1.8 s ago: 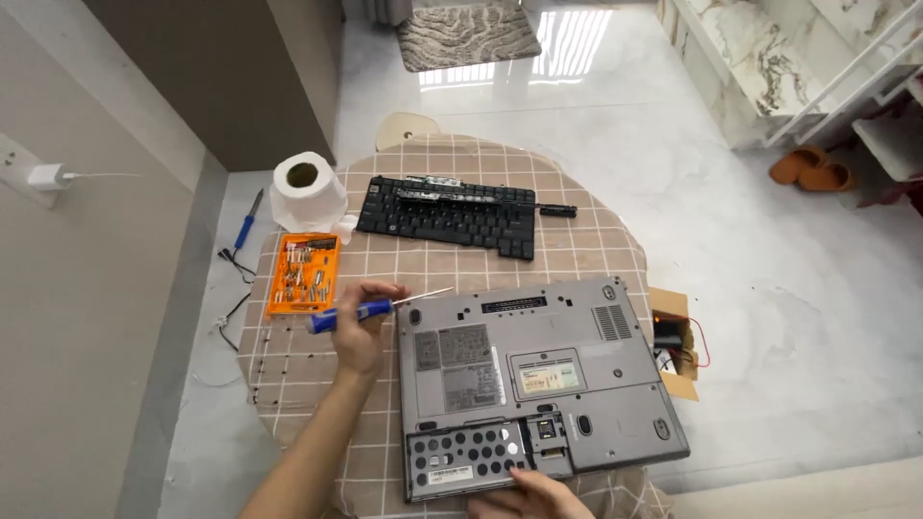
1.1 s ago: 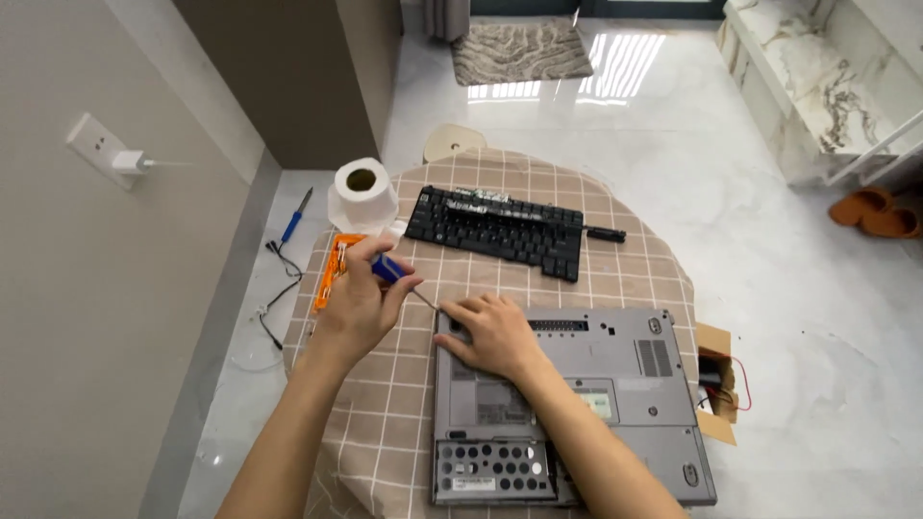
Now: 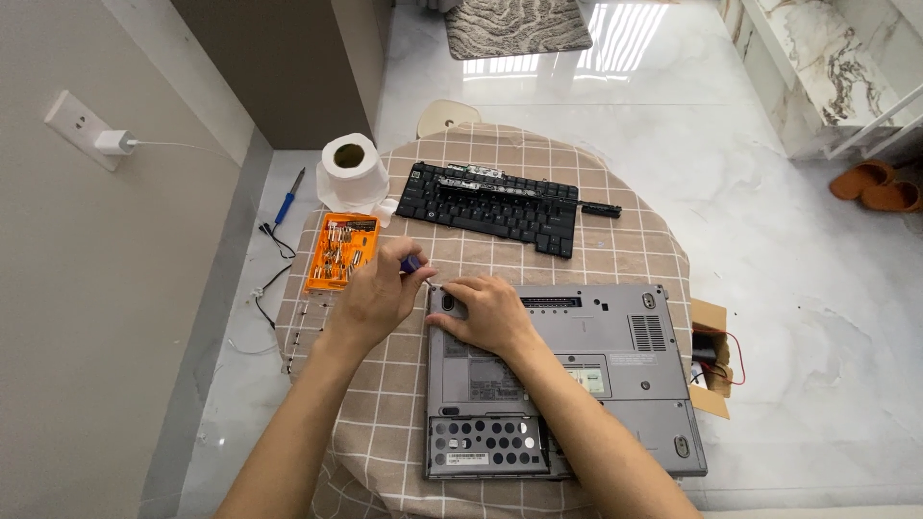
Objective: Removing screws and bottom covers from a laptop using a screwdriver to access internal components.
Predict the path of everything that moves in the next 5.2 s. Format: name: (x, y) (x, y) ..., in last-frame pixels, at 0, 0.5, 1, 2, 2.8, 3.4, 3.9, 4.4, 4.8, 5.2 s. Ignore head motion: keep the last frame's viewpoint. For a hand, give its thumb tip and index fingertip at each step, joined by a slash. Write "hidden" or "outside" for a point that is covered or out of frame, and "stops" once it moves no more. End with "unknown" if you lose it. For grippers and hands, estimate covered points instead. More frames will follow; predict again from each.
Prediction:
blue-handled screwdriver: (414, 267) (414, 266) (419, 265) (417, 265) (433, 244) (432, 259) (438, 262) (422, 263) (424, 255) (430, 260)
left hand: (428, 270)/(415, 251) (431, 270)/(414, 251) (435, 271)/(422, 252) (430, 272)/(418, 252) (446, 235)/(434, 218) (435, 235)/(425, 235) (433, 260)/(454, 249) (452, 234)/(449, 217) (444, 233)/(426, 223) (420, 260)/(436, 249)
right hand: (427, 319)/(441, 289) (427, 318)/(441, 288) (428, 319)/(441, 289) (427, 319)/(442, 290) (426, 268)/(428, 262) (427, 291)/(427, 285) stops

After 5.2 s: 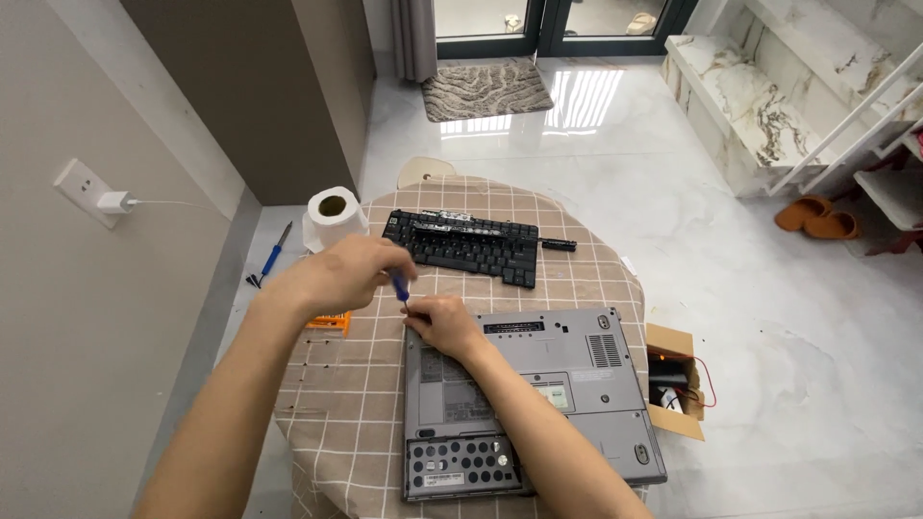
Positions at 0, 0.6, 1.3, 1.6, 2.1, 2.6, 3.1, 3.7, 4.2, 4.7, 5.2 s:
blue-handled screwdriver: (399, 284) (399, 286) (404, 284) (399, 283) (400, 287) (328, 274) (266, 329) (344, 306) (394, 294) (399, 293) (409, 289)
left hand: (391, 284)/(404, 275) (425, 263)/(413, 235) (407, 281)/(419, 268) (415, 261)/(380, 258) (406, 273)/(393, 261) (316, 258)/(306, 253) (234, 321)/(223, 314) (329, 298)/(325, 286) (388, 286)/(390, 273) (394, 284)/(394, 274) (447, 253)/(407, 273)
right hand: (406, 322)/(405, 316) (407, 323)/(405, 315) (409, 324)/(402, 299) (410, 324)/(404, 299) (410, 325)/(402, 296) (413, 326)/(386, 284) (379, 326)/(354, 276) (456, 312)/(451, 306) (460, 315)/(460, 317) (460, 317)/(457, 313) (409, 309)/(408, 303)

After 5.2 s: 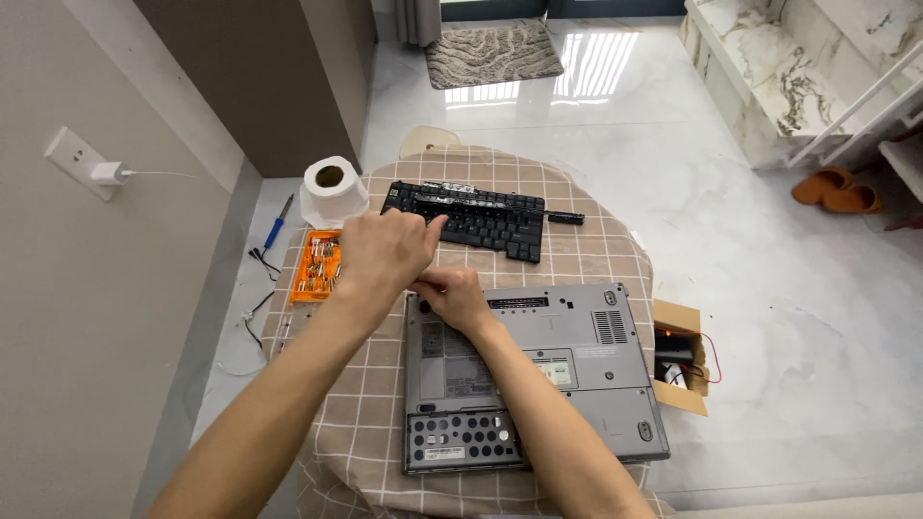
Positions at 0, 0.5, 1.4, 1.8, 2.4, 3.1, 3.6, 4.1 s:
left hand: (447, 225)/(406, 246) (422, 236)/(409, 226) (399, 245)/(423, 246) (420, 210)/(372, 223) (412, 259)/(418, 227) (393, 264)/(397, 256) (412, 281)/(424, 258) (427, 224)/(383, 238)
right hand: (409, 284)/(408, 277) (409, 291)/(412, 286) (414, 295)/(414, 295) (411, 295)/(413, 292) (412, 295)/(412, 292) (415, 297)/(408, 289) stops

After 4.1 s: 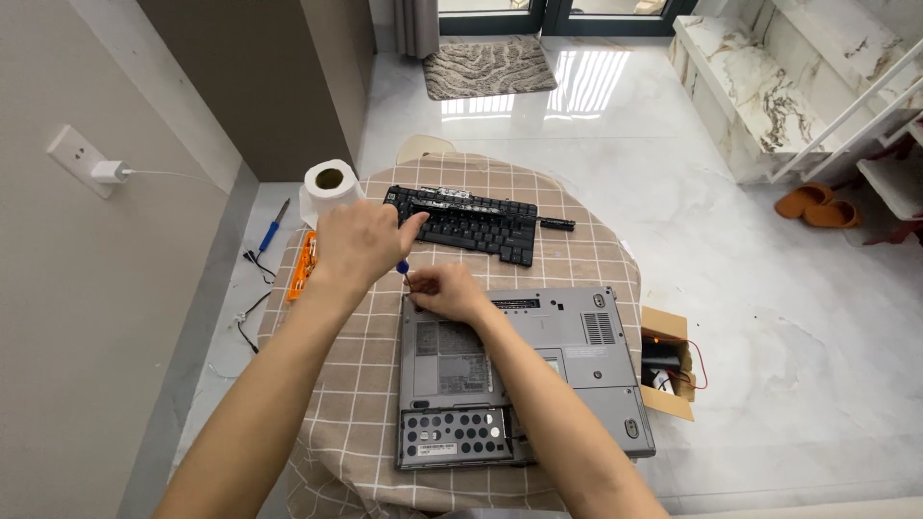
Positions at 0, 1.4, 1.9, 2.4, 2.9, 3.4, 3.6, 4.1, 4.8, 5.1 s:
blue-handled screwdriver: (401, 265) (347, 241) (362, 249) (383, 254) (395, 257) (400, 260) (408, 263) (406, 255) (381, 236) (379, 246)
left hand: (426, 223)/(384, 236) (327, 180)/(299, 217) (361, 213)/(334, 230) (387, 222)/(361, 234) (407, 229)/(386, 238) (376, 264)/(419, 255) (420, 247)/(405, 235) (396, 257)/(414, 248) (387, 248)/(387, 237) (385, 255)/(384, 243)
right hand: (416, 298)/(407, 282) (416, 288)/(406, 281) (400, 305)/(405, 292) (397, 313)/(413, 286) (403, 315)/(419, 287) (401, 290)/(402, 284) (404, 288)/(405, 287) (407, 292)/(409, 289) (408, 294)/(406, 280) (410, 308)/(406, 288)

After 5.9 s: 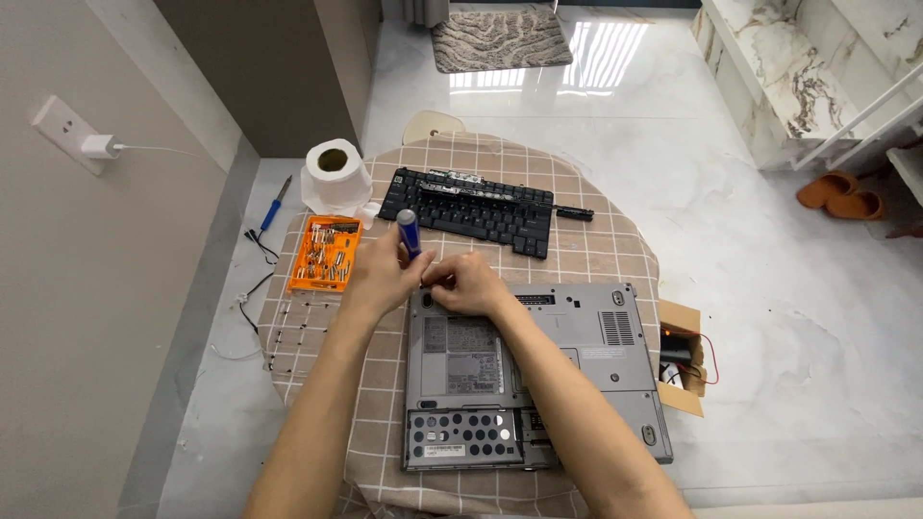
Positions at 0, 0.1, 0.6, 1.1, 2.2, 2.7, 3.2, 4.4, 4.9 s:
blue-handled screwdriver: (411, 241) (401, 248) (413, 252) (416, 261) (407, 260) (422, 273) (416, 261) (395, 239) (373, 231)
left hand: (431, 256)/(408, 253) (428, 256)/(400, 249) (415, 224)/(430, 225) (440, 216)/(410, 218) (406, 251)/(407, 244) (454, 231)/(407, 233) (445, 227)/(391, 231) (382, 225)/(380, 215) (354, 230)/(351, 190)

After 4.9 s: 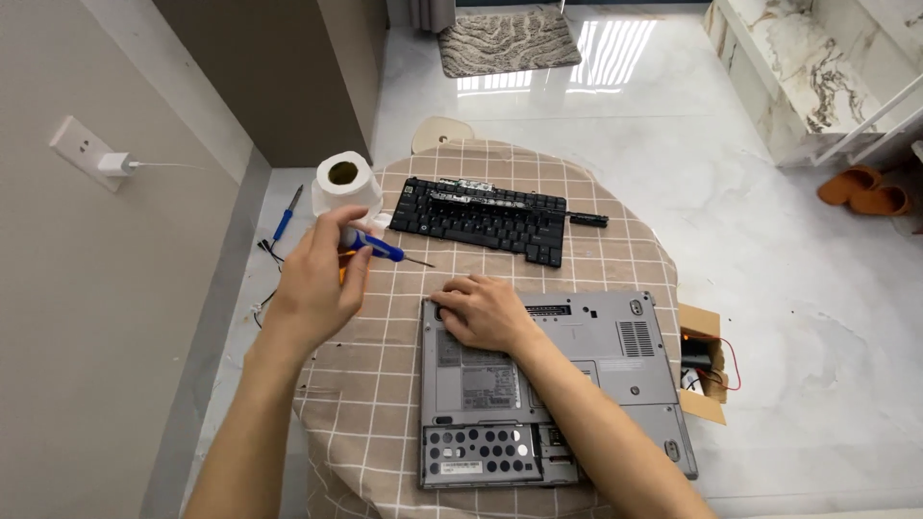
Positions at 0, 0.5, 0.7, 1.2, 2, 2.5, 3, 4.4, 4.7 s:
blue-handled screwdriver: (384, 249) (397, 262) (401, 264) (413, 268) (414, 266) (423, 275) (424, 292) (430, 287) (428, 278)
left hand: (365, 249)/(361, 209) (383, 260)/(387, 224) (393, 262)/(398, 230) (406, 265)/(413, 236) (411, 253)/(408, 231) (445, 232)/(393, 249) (425, 274)/(445, 257) (423, 285)/(441, 275) (434, 262)/(426, 247)
right hand: (440, 312)/(432, 299) (438, 317)/(432, 301) (439, 316)/(433, 301) (443, 319)/(441, 296) (443, 319)/(442, 297) (433, 304)/(426, 285) (435, 298)/(430, 295) (453, 295)/(441, 295) (450, 298)/(436, 288)

